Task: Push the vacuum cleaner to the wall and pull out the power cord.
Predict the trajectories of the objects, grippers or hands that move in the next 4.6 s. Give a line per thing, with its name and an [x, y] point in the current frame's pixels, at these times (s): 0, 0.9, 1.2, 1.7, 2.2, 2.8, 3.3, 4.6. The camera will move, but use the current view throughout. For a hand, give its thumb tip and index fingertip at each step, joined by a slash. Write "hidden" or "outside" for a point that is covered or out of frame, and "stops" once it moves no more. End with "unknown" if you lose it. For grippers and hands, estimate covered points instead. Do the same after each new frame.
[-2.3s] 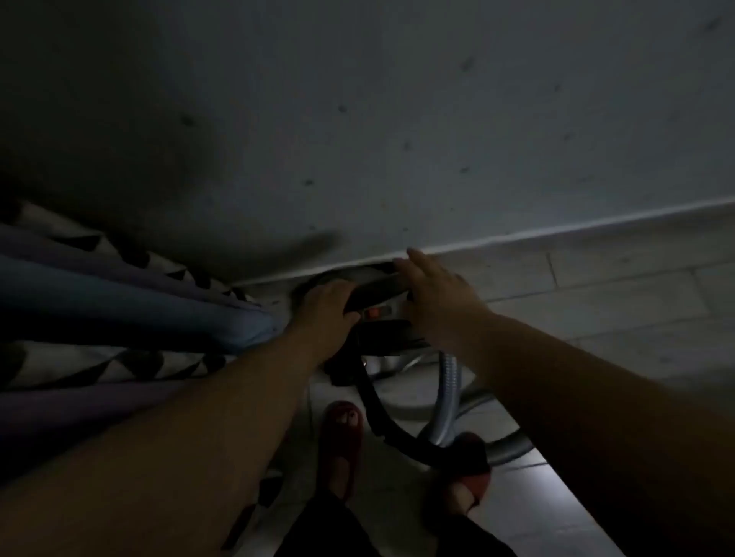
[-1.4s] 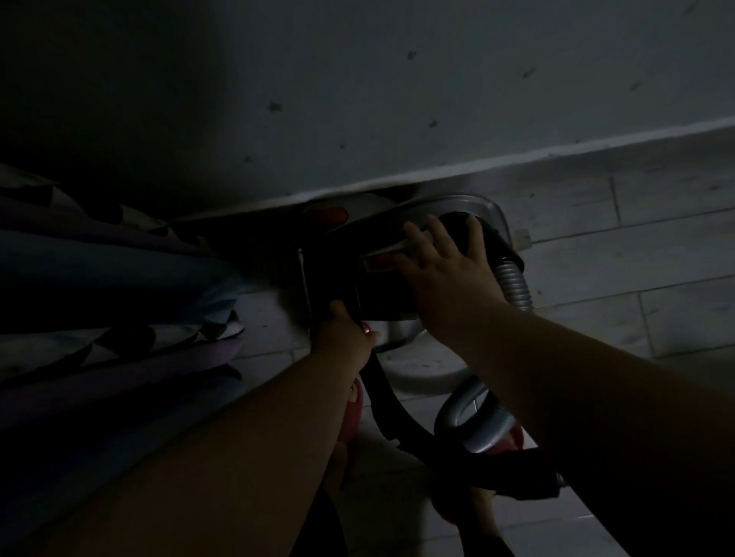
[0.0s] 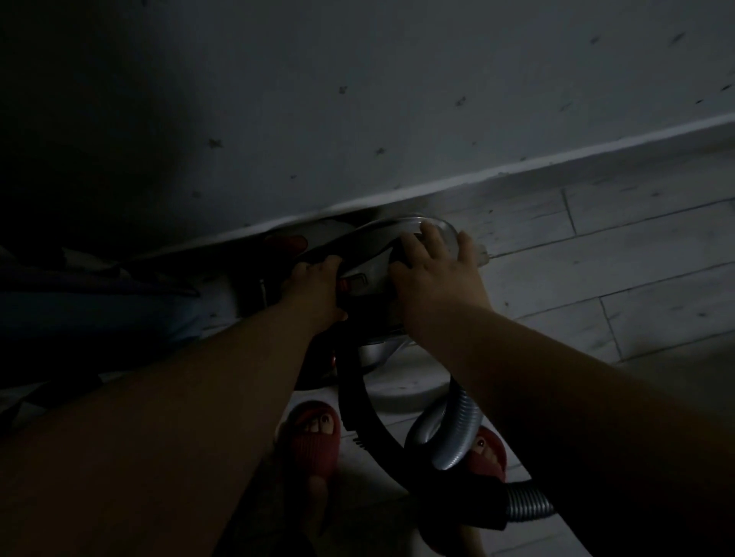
gray and orange canister vacuum cleaner: [358, 287] [361, 287] [403, 306] outside outside outside outside outside
left hand: [347, 318]/[338, 264] [337, 310]/[342, 279] [371, 328]/[375, 292] outside/[716, 265] outside outside outside outside
right hand: [394, 298]/[386, 259] [406, 289]/[407, 248] [469, 313]/[461, 259] outside unknown

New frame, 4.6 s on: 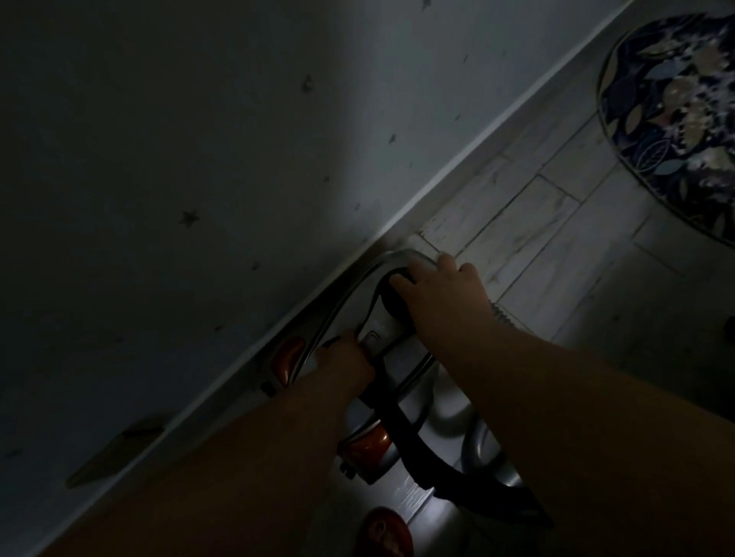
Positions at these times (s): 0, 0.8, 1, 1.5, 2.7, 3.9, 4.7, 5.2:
gray and orange canister vacuum cleaner: [370, 350] [366, 355] [360, 358] [354, 360] stops
black power cord with plug: hidden hidden hidden hidden [326, 485] [347, 441] [319, 466] [324, 481]
left hand: [364, 368]/[348, 331] [362, 374]/[345, 333] [353, 388]/[337, 345] [239, 538]/[262, 440] [297, 544]/[303, 484] [313, 483]/[336, 452] [302, 474]/[338, 467] [325, 481]/[338, 470]
right hand: [408, 309]/[396, 269] [403, 313]/[395, 273] [396, 344]/[382, 288] [288, 501]/[284, 388] [314, 520]/[341, 488] [349, 444]/[350, 436] [318, 480]/[319, 474] [307, 493]/[316, 484]

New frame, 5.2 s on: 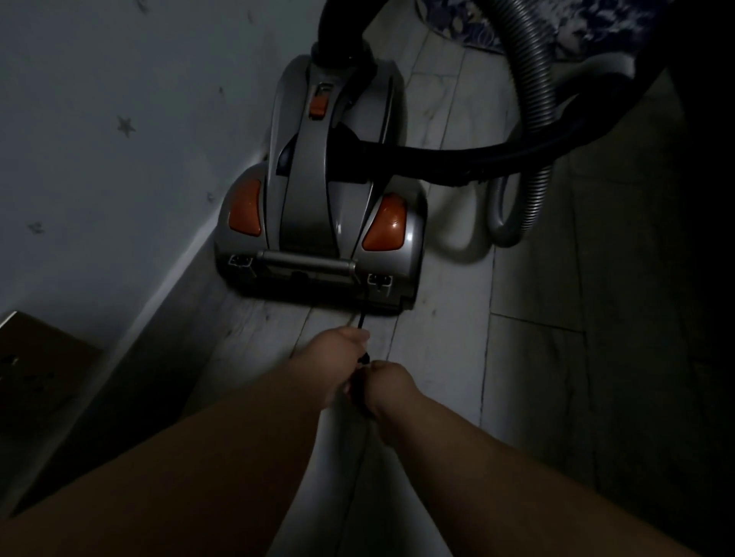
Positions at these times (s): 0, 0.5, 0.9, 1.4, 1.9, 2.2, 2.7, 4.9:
black power cord with plug: [363, 359] [323, 366] [289, 380] [330, 337] [289, 360] [339, 336] [283, 377] [324, 382]
left hand: [362, 344]/[371, 331] [325, 374]/[341, 354] [288, 391]/[303, 391] [319, 338]/[325, 334] [285, 365]/[286, 368] [328, 339]/[329, 338] [267, 375]/[278, 378] [310, 400]/[326, 397]
right hand: [349, 387]/[356, 384] [376, 334]/[342, 295] [367, 349]/[350, 340] [346, 326]/[326, 309] [349, 339]/[343, 337] [369, 347]/[355, 336] [365, 336]/[340, 329] [363, 334]/[338, 323]

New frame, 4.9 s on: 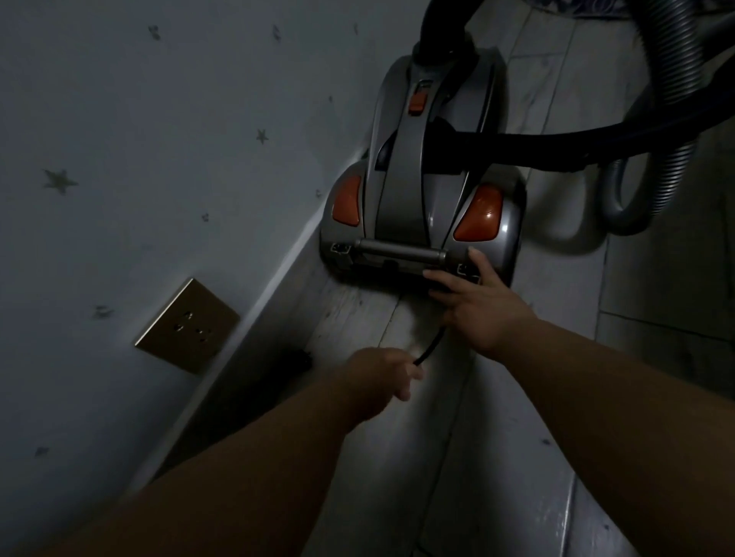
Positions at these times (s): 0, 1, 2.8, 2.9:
black power cord with plug: [418, 361] [381, 389] [409, 358] [401, 363]
left hand: [405, 375]/[419, 375] [378, 395]/[394, 397] [403, 371]/[414, 366] [398, 369]/[410, 372]
right hand: [457, 320]/[431, 309] [455, 323]/[430, 311] [462, 305]/[425, 284] [462, 298]/[430, 280]

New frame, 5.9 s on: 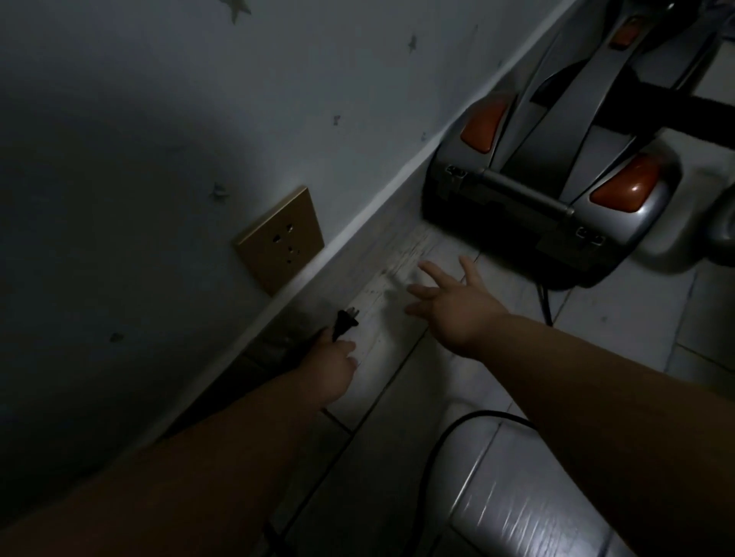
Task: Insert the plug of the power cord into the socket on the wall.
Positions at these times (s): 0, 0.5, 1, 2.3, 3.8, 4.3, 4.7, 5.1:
black power cord with plug: [343, 323] [345, 318] [348, 280] [303, 239] [302, 236] [292, 229] [315, 189] [315, 189]
left hand: [349, 360]/[350, 342] [355, 345]/[351, 334] [339, 295]/[339, 291] [299, 243]/[317, 247] unknown
right hand: [433, 313]/[398, 304] [407, 327]/[380, 314] [342, 278]/[336, 278] [296, 229]/[312, 249] [317, 215]/[317, 244] [328, 208]/[313, 228] outside unknown

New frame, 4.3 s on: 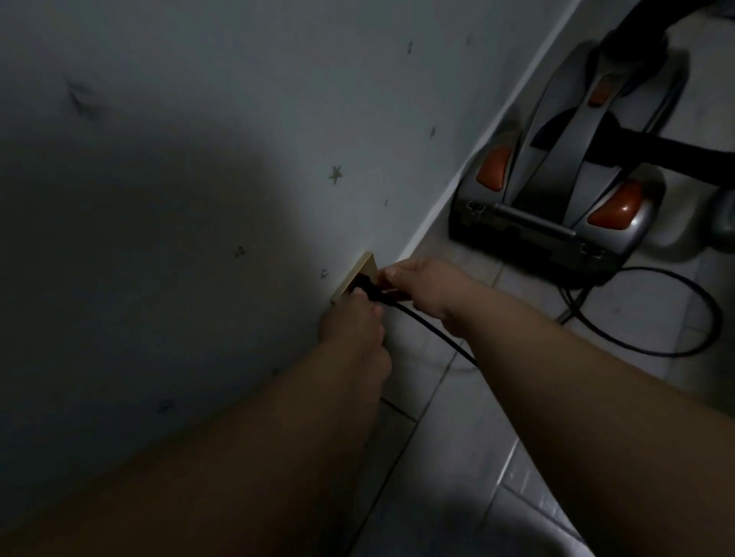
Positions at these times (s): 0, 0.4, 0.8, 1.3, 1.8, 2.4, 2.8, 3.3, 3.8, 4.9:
gray and orange canister vacuum cleaner: [571, 167] [571, 167] [571, 167] [571, 167] [560, 167] [550, 194] [552, 197] [575, 175] outside [658, 11]
black power cord with plug: [366, 287] [378, 259] stops
right hand: [390, 273]/[380, 285] [488, 180]/[463, 205] outside outside outside [621, 34]/[602, 45] [618, 30]/[598, 42] outside outside unknown

